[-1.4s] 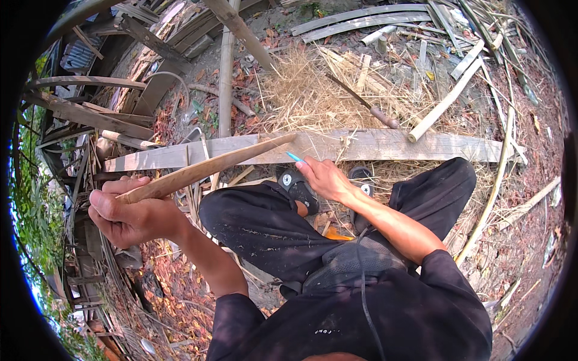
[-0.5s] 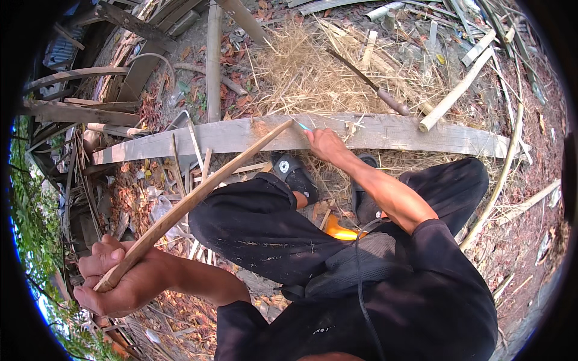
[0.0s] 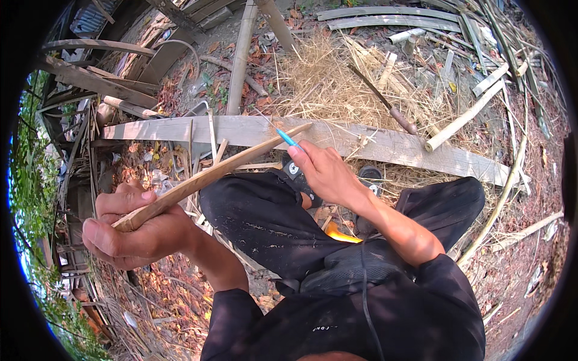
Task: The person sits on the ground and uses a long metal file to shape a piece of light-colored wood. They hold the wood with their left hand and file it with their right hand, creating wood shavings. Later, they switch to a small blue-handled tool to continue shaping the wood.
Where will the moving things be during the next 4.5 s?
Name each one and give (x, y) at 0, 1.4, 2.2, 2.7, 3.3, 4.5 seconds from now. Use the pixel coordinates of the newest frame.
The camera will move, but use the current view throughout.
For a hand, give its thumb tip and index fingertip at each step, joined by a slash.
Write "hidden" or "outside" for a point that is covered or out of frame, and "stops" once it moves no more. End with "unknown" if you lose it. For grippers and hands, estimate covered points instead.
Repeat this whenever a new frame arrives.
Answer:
tapered light wood strip: (212, 173) (239, 190) (222, 195) (220, 199) (224, 187) (212, 162)
blue-handled utility knife: (285, 137) (294, 155) (293, 163) (283, 180) (310, 148) (286, 138)
left hand: (81, 227)/(112, 212) (97, 240)/(140, 230) (98, 249)/(129, 239) (111, 268)/(135, 245) (100, 232)/(119, 213) (66, 196)/(106, 186)
right hand: (294, 152)/(303, 160) (303, 171)/(313, 178) (303, 176)/(308, 173) (294, 192)/(305, 193) (316, 158)/(326, 160) (301, 160)/(303, 150)

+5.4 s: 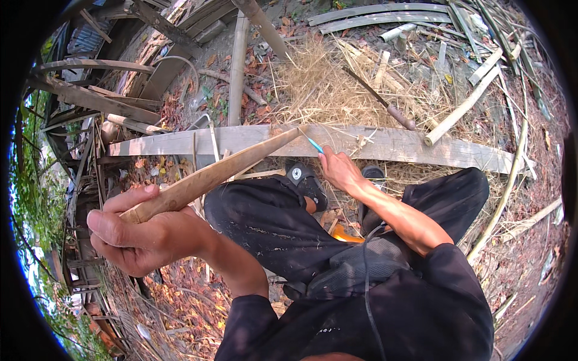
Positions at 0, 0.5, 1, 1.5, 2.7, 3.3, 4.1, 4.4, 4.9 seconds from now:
tapered light wood strip: (213, 174) (213, 179) (195, 192) (191, 206) (233, 219) (218, 197) (207, 198) (210, 194) (211, 194)
blue-handled utility knife: (313, 144) (310, 142) (313, 136) (322, 137) (289, 196) (289, 169) (332, 148) (316, 154) (305, 152)
left hand: (85, 214)/(119, 207) (91, 229)/(116, 220) (100, 238)/(124, 229) (111, 252)/(133, 240) (173, 307)/(190, 290) (134, 239)/(141, 245) (122, 214)/(137, 235) (117, 219)/(131, 236) (124, 225)/(135, 238)
right hand: (318, 154)/(323, 154) (317, 151)/(321, 150) (318, 144)/(323, 143) (325, 143)/(333, 144) (295, 209)/(311, 204) (302, 182)/(313, 183) (332, 160)/(344, 161) (323, 165)/(332, 171) (307, 163)/(318, 163)

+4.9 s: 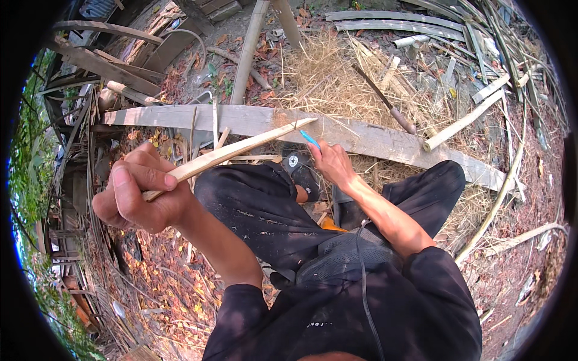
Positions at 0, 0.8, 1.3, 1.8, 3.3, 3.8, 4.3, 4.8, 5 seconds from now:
tapered light wood strip: (228, 153) (225, 139) (232, 125) (235, 127) (214, 130) (226, 134) (225, 133) (211, 124) (220, 125)
blue-handled utility knife: (308, 138) (319, 144) (317, 140) (307, 132) (332, 142) (311, 132) (325, 133) (298, 130) (306, 125)
left hand: (124, 174)/(134, 192) (126, 112)/(130, 146) (119, 111)/(125, 137) (123, 130)/(128, 129) (102, 130)/(109, 157) (102, 154)/(113, 175) (110, 137)/(117, 160) (125, 109)/(136, 130) (117, 113)/(125, 140)
right hand: (309, 149)/(319, 150) (330, 153)/(336, 168) (324, 148)/(329, 161) (312, 139)/(322, 151) (336, 147)/(346, 155) (314, 138)/(324, 148) (329, 140)/(338, 155) (306, 135)/(309, 143) (308, 131)/(313, 137)

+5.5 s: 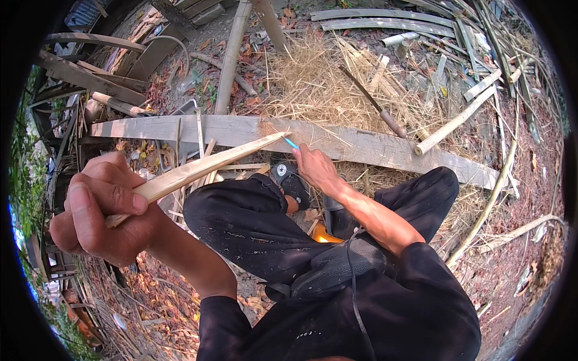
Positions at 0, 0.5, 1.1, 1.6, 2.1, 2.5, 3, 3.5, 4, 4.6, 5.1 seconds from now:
tapered light wood strip: (199, 168) (195, 162) (200, 175) (200, 174) (202, 177) (218, 180) (202, 174) (201, 189) (186, 210) (210, 257) (227, 245)
blue-handled utility knife: (291, 143) (313, 147) (297, 149) (299, 147) (309, 148) (293, 151) (278, 142) (271, 174) (261, 176) (272, 201) (294, 202)
left hand: (84, 195)/(84, 195) (75, 196)/(83, 193) (76, 216)/(98, 236) (75, 214)/(95, 234) (86, 229)/(105, 246) (107, 263)/(117, 270) (84, 222)/(97, 234) (111, 242)/(127, 256) (104, 234)/(122, 247) (153, 251)/(155, 265) (173, 235)/(168, 251)
right hand: (298, 152)/(305, 154) (313, 151)/(321, 155) (300, 155)/(308, 156) (301, 150)/(310, 153) (310, 156)/(317, 160) (295, 161)/(304, 162) (285, 156)/(290, 162) (277, 187)/(288, 182) (278, 199)/(291, 204) (283, 217)/(297, 212) (313, 243)/(310, 237)

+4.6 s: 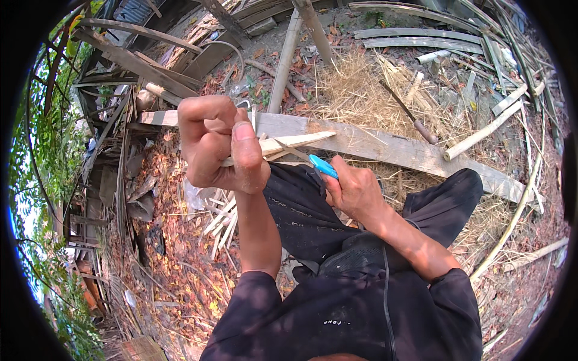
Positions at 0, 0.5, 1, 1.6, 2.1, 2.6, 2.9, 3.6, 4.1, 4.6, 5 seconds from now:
tapered light wood strip: (282, 143) (295, 135) (284, 129) (262, 121) (261, 121) (277, 117) (266, 115) (268, 119) (261, 124) (266, 125) (258, 122)
blue-handled utility knife: (318, 163) (338, 141) (306, 153) (340, 137) (353, 161) (290, 148) (365, 160) (293, 150) (368, 155) (292, 157) (354, 153)
left hand: (248, 124)/(234, 152) (266, 116)/(251, 139) (254, 116)/(243, 138) (201, 118)/(201, 133) (189, 121)/(192, 138) (199, 110)/(201, 127) (181, 103)/(188, 124) (197, 117)/(198, 134) (180, 127)/(180, 143) (178, 125)/(182, 143) (173, 116)/(178, 136)
right hand: (326, 178)/(337, 175) (349, 169)/(347, 177) (318, 172)/(334, 173) (349, 152)/(357, 162) (348, 168)/(356, 170) (300, 166)/(312, 167) (359, 169)/(368, 172) (303, 168)/(317, 164) (371, 166)/(378, 171) (302, 168)/(314, 166) (359, 161)/(367, 166)

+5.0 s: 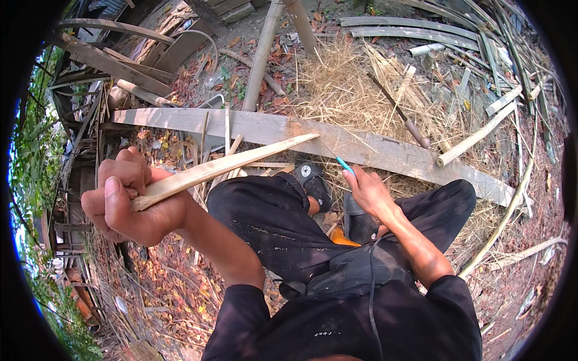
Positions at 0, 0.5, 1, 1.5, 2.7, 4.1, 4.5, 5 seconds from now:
tapered light wood strip: (222, 165) (236, 171) (221, 166) (233, 165) (243, 129) (235, 160) (233, 162) (230, 158)
blue-handled utility knife: (342, 163) (313, 158) (346, 176) (300, 157) (314, 143) (304, 153) (344, 162) (341, 152)
left hand: (106, 180)/(121, 200) (113, 194)/(129, 213) (103, 176)/(115, 197) (101, 180)/(117, 204) (125, 94)/(135, 137) (104, 197)/(122, 214) (103, 202)/(121, 218) (97, 193)/(111, 208)
right hand: (348, 174)/(356, 177) (316, 167)/(325, 167) (348, 179)/(351, 179) (308, 168)/(315, 167) (321, 155)/(331, 155) (316, 164)/(322, 168) (347, 168)/(355, 175) (341, 161)/(350, 163)

